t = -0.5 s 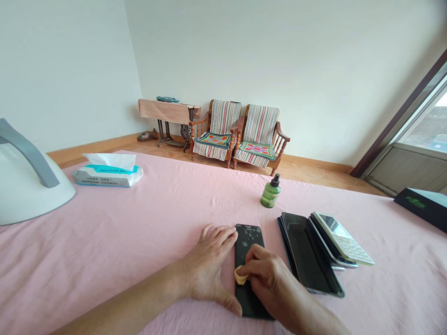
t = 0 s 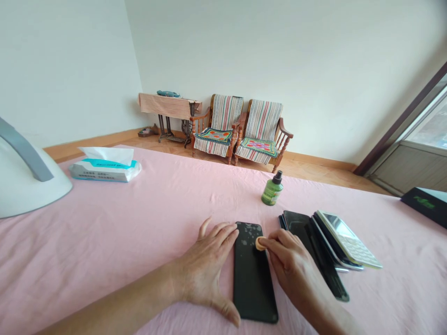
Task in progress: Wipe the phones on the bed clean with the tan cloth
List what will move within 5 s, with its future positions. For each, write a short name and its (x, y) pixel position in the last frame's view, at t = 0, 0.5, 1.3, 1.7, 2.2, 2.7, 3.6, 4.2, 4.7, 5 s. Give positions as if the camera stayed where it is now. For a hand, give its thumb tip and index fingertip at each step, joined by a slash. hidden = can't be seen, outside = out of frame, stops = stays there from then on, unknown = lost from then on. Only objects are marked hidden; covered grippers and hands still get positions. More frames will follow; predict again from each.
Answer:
tan cloth: (260, 244) (257, 260) (268, 293) (248, 256) (251, 229) (249, 240) (259, 264) (241, 243) (255, 270) (260, 305)
right hand: (271, 247)/(258, 247) (271, 267)/(257, 278) (286, 293)/(269, 303) (262, 262)/(246, 268) (259, 234)/(250, 241) (260, 246)/(250, 254) (273, 273)/(257, 281) (254, 240)/(242, 247) (271, 278)/(255, 285) (276, 314)/(261, 328)

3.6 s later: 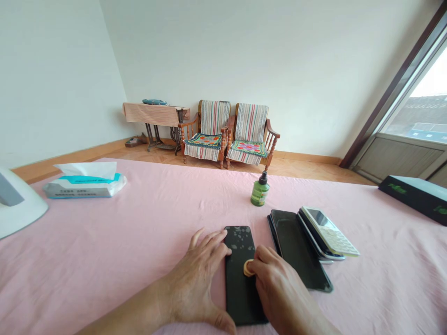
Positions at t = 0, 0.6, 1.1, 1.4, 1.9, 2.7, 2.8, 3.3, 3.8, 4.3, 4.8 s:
dark smartphone: (242, 274) (242, 274) (242, 274) (242, 274) (242, 274) (237, 264) (236, 260) (223, 245) (226, 248) (228, 249) (224, 239)
tan cloth: (249, 268) (230, 248) (245, 274) (250, 310) (260, 316) (263, 323) (257, 319) (259, 252) (240, 227) (235, 237) (237, 229)
left hand: outside/(233, 256) outside/(234, 245) (231, 334)/(232, 247) outside/(233, 247) (232, 334)/(235, 250) (240, 319)/(241, 272) (239, 311)/(239, 277) (212, 268)/(209, 283) (209, 271)/(216, 278) (208, 273)/(218, 275) (207, 260)/(213, 263)
right hand: (262, 275)/(247, 285) (242, 244)/(231, 252) (260, 281)/(245, 290) (265, 317)/(252, 333) (270, 318)/(259, 334) (250, 279)/(245, 285) (241, 277)/(238, 280) (250, 231)/(244, 229) (247, 236)/(234, 227) (247, 240)/(232, 233) (246, 239)/(233, 230)

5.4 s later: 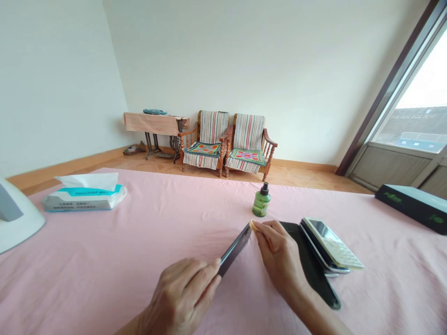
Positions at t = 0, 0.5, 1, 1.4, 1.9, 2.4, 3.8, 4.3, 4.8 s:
dark smartphone: (230, 255) (230, 253) (230, 255) (231, 254) (228, 252) (228, 254) (219, 251) (218, 253) (221, 249)
tan cloth: (253, 225) (239, 235) (249, 221) (239, 235) (227, 249) (211, 276) (255, 230) (246, 245) (251, 244)
left hand: (212, 276)/(222, 267) (211, 278)/(222, 269) (210, 276)/(223, 268) (212, 276)/(222, 269) (212, 274)/(217, 271) (215, 274)/(206, 289) (195, 256)/(195, 260) (211, 254)/(217, 243) (211, 246)/(216, 244)
right hand: (257, 231)/(249, 227) (249, 240)/(236, 235) (253, 231)/(243, 227) (246, 247)/(233, 238) (237, 268)/(220, 250) (224, 292)/(210, 266) (260, 237)/(251, 238) (248, 249)/(241, 259) (257, 254)/(245, 245)

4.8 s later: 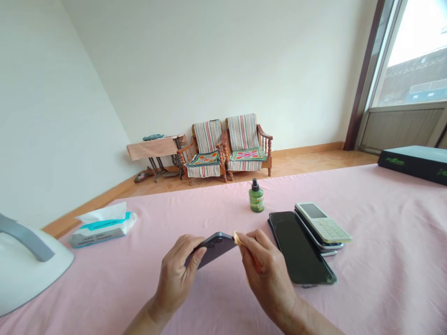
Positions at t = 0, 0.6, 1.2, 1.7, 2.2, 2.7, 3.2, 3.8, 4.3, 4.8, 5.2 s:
dark smartphone: (212, 249) (221, 249) (210, 251) (212, 252) (207, 251) (209, 243) (224, 260) (224, 265) (227, 244) (228, 250) (229, 250)
tan cloth: (237, 239) (246, 250) (233, 259) (229, 243) (241, 261) (238, 264) (234, 251) (233, 252) (234, 242) (246, 232) (223, 252)
left hand: (203, 248)/(207, 246) (215, 258)/(221, 252) (206, 269)/(210, 258) (209, 271)/(214, 262) (186, 246)/(186, 242) (188, 236)/(188, 237) (206, 243)/(208, 235) (205, 249)/(210, 249) (209, 250)/(205, 255) (208, 264)/(211, 269) (211, 265)/(213, 272)
right hand: (244, 247)/(232, 241) (254, 238)/(245, 224) (241, 256)/(227, 240) (237, 261)/(221, 241) (242, 242)/(232, 237) (238, 250)/(227, 242) (244, 257)/(231, 256) (245, 257)/(230, 252) (245, 252)/(232, 241) (254, 242)/(242, 232) (237, 261)/(223, 248)

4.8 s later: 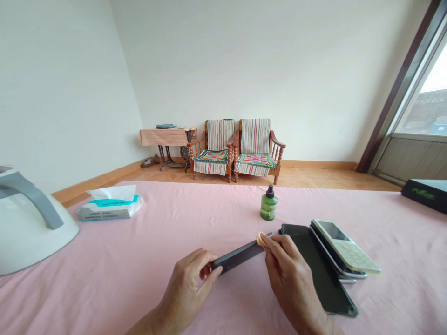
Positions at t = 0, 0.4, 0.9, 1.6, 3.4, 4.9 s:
tan cloth: (261, 239) (236, 256) (250, 247) (267, 237) (256, 251) (244, 250)
left hand: (217, 265)/(219, 270) (221, 266)/(222, 274) (219, 267)/(221, 275) (220, 266)/(220, 274) (221, 277)/(225, 270) (222, 268)/(224, 274)
right hand: (269, 252)/(258, 238) (249, 268)/(236, 251) (260, 256)/(249, 245) (273, 246)/(263, 236) (264, 262)/(256, 246) (253, 264)/(241, 248)

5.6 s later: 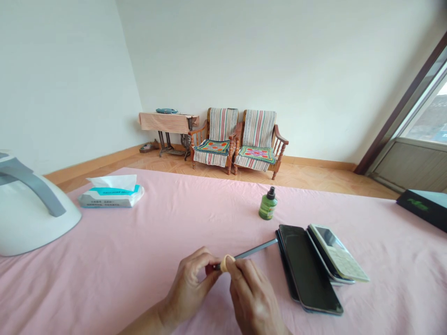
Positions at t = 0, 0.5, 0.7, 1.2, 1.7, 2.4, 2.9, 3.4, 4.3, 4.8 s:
dark smartphone: (244, 255) (228, 246) (231, 246) (232, 241) (227, 244) (230, 240) (233, 247) (234, 245) (225, 246) (226, 243)
tan cloth: (226, 263) (260, 244) (260, 243) (259, 243) (257, 271) (258, 269) (253, 276) (257, 273) (251, 278) (247, 274)
left hand: (223, 267)/(224, 272) (206, 248)/(208, 250) (209, 249)/(216, 238) (212, 252)/(219, 245) (205, 240)/(210, 234) (220, 244)/(227, 238) (221, 253)/(232, 246) (225, 261)/(237, 252) (229, 246)/(234, 246) (228, 242)/(234, 241)
right hand: (234, 280)/(224, 260) (265, 253)/(258, 245) (265, 252)/(258, 241) (265, 252)/(255, 244) (262, 248)/(257, 259) (263, 253)/(255, 244) (256, 262)/(250, 250) (262, 257)/(255, 252) (252, 254)/(247, 260) (250, 252)/(245, 260)

